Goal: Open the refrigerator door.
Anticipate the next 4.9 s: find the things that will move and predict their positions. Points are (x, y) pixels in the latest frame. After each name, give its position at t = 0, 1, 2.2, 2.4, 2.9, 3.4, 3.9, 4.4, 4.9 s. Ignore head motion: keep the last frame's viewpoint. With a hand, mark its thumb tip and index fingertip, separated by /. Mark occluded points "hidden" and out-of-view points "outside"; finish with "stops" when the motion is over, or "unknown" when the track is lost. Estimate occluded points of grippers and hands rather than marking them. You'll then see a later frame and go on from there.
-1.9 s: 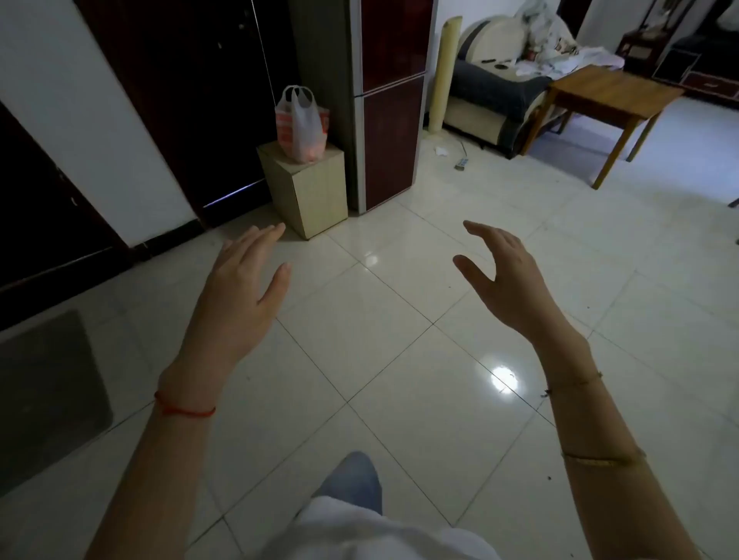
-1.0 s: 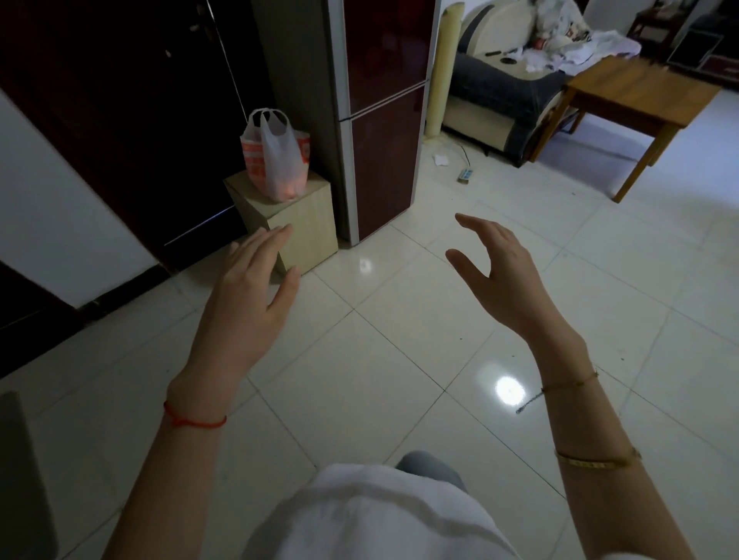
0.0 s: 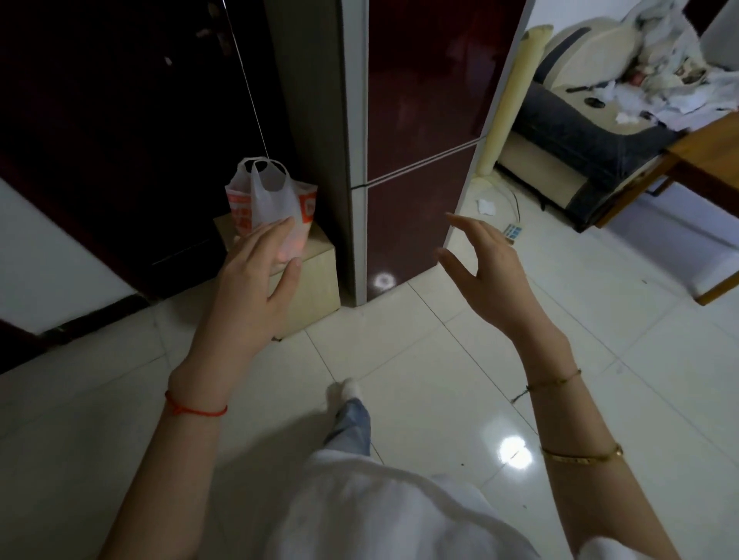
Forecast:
maroon upper refrigerator door: (434, 81) (434, 81) outside outside outside outside outside outside outside
left hand: (296, 259)/(289, 217) (327, 101)/(316, 77) (347, 57)/(335, 43) (365, 67)/(362, 59) (432, 40)/outside (493, 37)/(502, 9) (581, 65)/(600, 37) (674, 64)/(700, 28) (716, 55)/outside
right hand: (439, 249)/(446, 215) (387, 91)/(391, 70) outside outside (456, 15)/outside (582, 40)/outside (723, 43)/outside outside outside

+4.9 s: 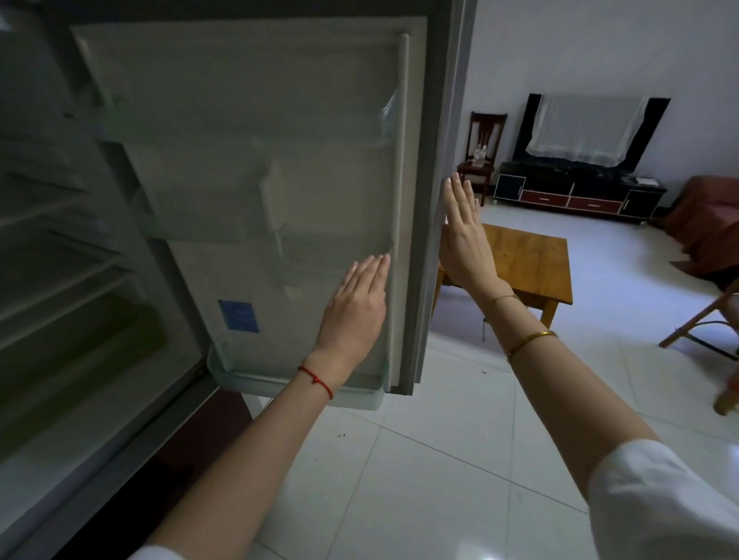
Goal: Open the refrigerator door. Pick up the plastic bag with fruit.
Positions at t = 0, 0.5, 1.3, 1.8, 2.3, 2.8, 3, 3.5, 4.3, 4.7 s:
maroon upper refrigerator door: (283, 208) (275, 193) (265, 194) (246, 325) stops
left hand: (373, 293)/(378, 256) (390, 259)/(395, 223) (398, 239)/(389, 209) (345, 322)/(320, 292) outside outside outside outside outside outside
right hand: (456, 229)/(454, 181) (442, 197)/(438, 155) (429, 199)/(433, 167) (403, 269)/(396, 234) (350, 400)/(325, 359) outside outside outside outside outside

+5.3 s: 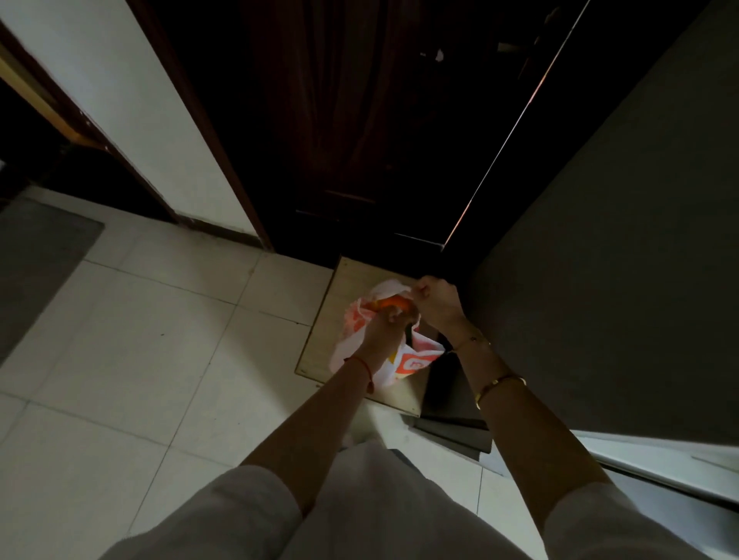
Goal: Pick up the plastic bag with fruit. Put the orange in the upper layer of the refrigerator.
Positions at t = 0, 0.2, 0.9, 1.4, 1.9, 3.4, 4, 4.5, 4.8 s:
white plastic bag with red print: (389, 341) (385, 338) (378, 398) (415, 472) (567, 547) (716, 491) (709, 522) (719, 525) (718, 522)
orange: hidden (395, 317) (430, 466) outside outside hidden outside outside outside
orange: hidden hidden (390, 414) (433, 548) outside outside stops
orange: hidden hidden (334, 456) outside hidden outside stops
yellow apple: hidden (393, 359) (384, 525) outside outside outside stops
left hand: (408, 318)/(408, 322) (368, 326)/(369, 334) (301, 401)/(305, 378) outside outside outside outside outside outside
right hand: (413, 290)/(416, 296) (415, 296)/(417, 298) (470, 384)/(455, 372) outside outside outside outside outside outside

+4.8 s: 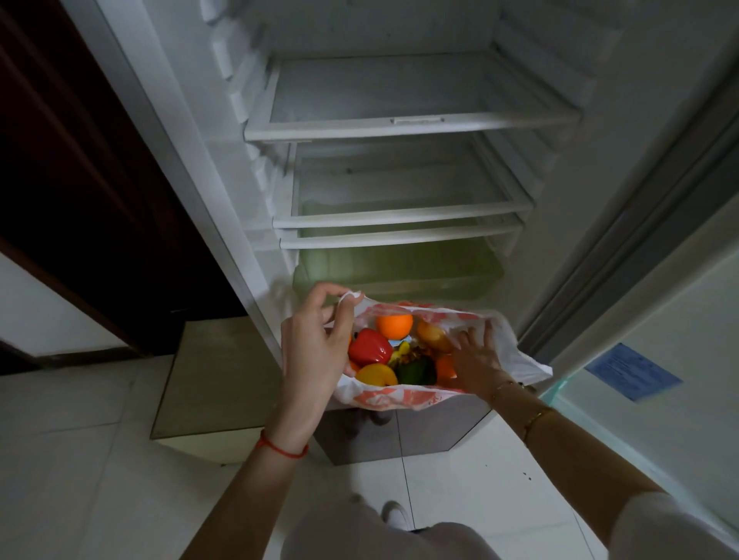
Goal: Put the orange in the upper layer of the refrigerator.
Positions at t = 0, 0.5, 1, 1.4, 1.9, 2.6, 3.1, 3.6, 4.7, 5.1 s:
white plastic bag with red print: (410, 356) (415, 348) (414, 336) (407, 327) (402, 326) (418, 334) (416, 335) (414, 336) (411, 331) (406, 338)
orange: (447, 368) (436, 347) (421, 223) (339, 65) (296, 84) stops
orange: (395, 324) (395, 324) (395, 324) (395, 324) (395, 324) (393, 316) (390, 313) (395, 297) (360, 75) (361, 77)
left hand: (351, 296)/(353, 300) (343, 283)/(344, 294) (338, 253)/(340, 260) (340, 235)/(337, 238) (326, 237)/(328, 242) (332, 254)/(337, 257) (332, 261)/(339, 263) (332, 244)/(338, 247) (327, 234)/(328, 238) (329, 251)/(333, 254)
right hand: (446, 401)/(451, 345) (427, 364)/(436, 315) (409, 248)/(424, 193) (326, 102)/(345, 38) (286, 116)/(308, 38) (393, 328)/(396, 308) (382, 313)/(401, 306) (388, 318)/(403, 276) (353, 96)/(400, 30) (382, 249)/(390, 278)

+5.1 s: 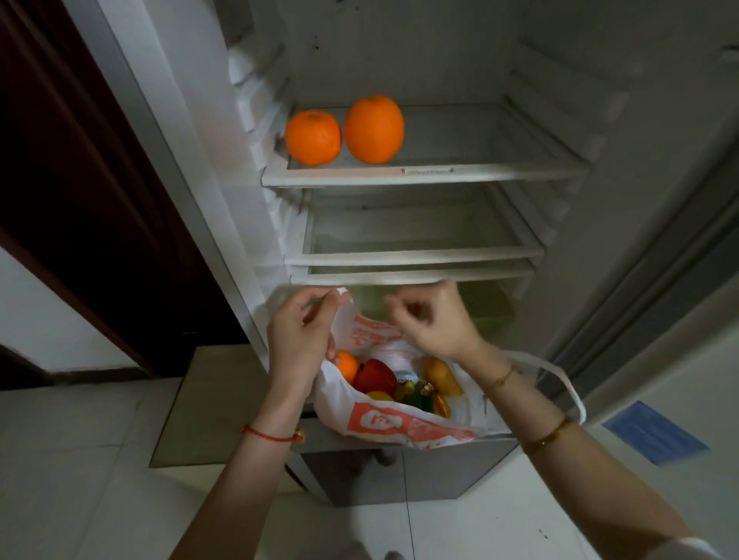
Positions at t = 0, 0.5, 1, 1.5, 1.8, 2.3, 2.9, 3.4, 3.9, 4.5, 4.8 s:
white plastic bag with red print: (410, 387) (419, 384) (420, 382) (412, 376) (422, 379) (424, 373) (413, 370) (430, 387) (424, 386) (412, 399) (424, 392)
orange: (345, 366) (340, 363) (344, 354) (418, 271) (471, 144) (445, 124) stops
orange: hidden hidden hidden hidden hidden hidden hidden (351, 397) (347, 405) (371, 346) (424, 286)
left hand: (336, 293)/(340, 296) (331, 306)/(335, 305) (330, 300)/(336, 299) (351, 280)/(353, 281) (355, 269)/(360, 271) (358, 262)/(362, 264) (351, 275)/(353, 276) (346, 315)/(353, 314) (335, 325)/(341, 325) (336, 302)/(342, 299) (364, 282)/(365, 282)
right hand: (389, 294)/(396, 323) (332, 384)/(335, 355) (331, 377)/(343, 341) (410, 295)/(432, 249) (451, 174)/(497, 129) (421, 149)/(470, 102) (421, 226)/(421, 232) (360, 389)/(365, 372) (338, 400)/(332, 364) (368, 357)/(373, 324) (431, 297)/(430, 266)

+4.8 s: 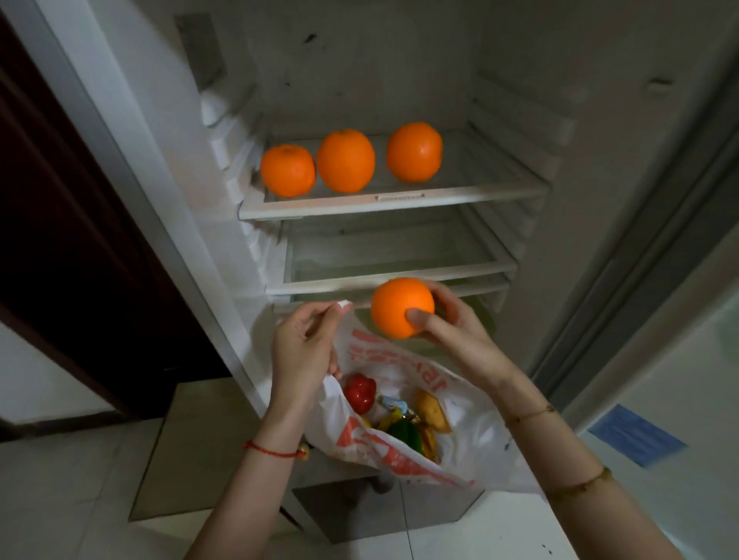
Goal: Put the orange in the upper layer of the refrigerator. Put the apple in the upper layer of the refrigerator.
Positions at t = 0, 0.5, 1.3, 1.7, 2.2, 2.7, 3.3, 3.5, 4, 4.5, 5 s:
white plastic bag with red print: (410, 413) (419, 412) (415, 415) (401, 430) (394, 428) (397, 424) (420, 413) (418, 409) (420, 400) (418, 406) (415, 403)
orange: (403, 307) (487, 138) (464, 146) stops
yellow apple: (356, 429) (356, 429) (356, 429) (356, 429) (350, 434) (339, 406) (424, 258) (477, 186) (523, 117) (512, 143) (495, 146)
left hand: (343, 306)/(345, 307) (350, 286)/(353, 290) (341, 292)/(342, 293) (336, 314)/(340, 313) (311, 339)/(319, 338) (311, 329)/(318, 326) (346, 292)/(350, 293) (352, 287)/(359, 288) (350, 283)/(358, 281) (351, 285)/(357, 283) (344, 288)/(352, 288)
right hand: (410, 317)/(407, 286) (467, 154)/(509, 128) (463, 161)/(521, 126) (362, 374)/(363, 371) (357, 440)/(338, 410) (343, 431)/(339, 381) (419, 292)/(436, 239) (470, 204)/(494, 169) (495, 134)/(515, 117) (484, 145)/(524, 142) (470, 153)/(505, 148)

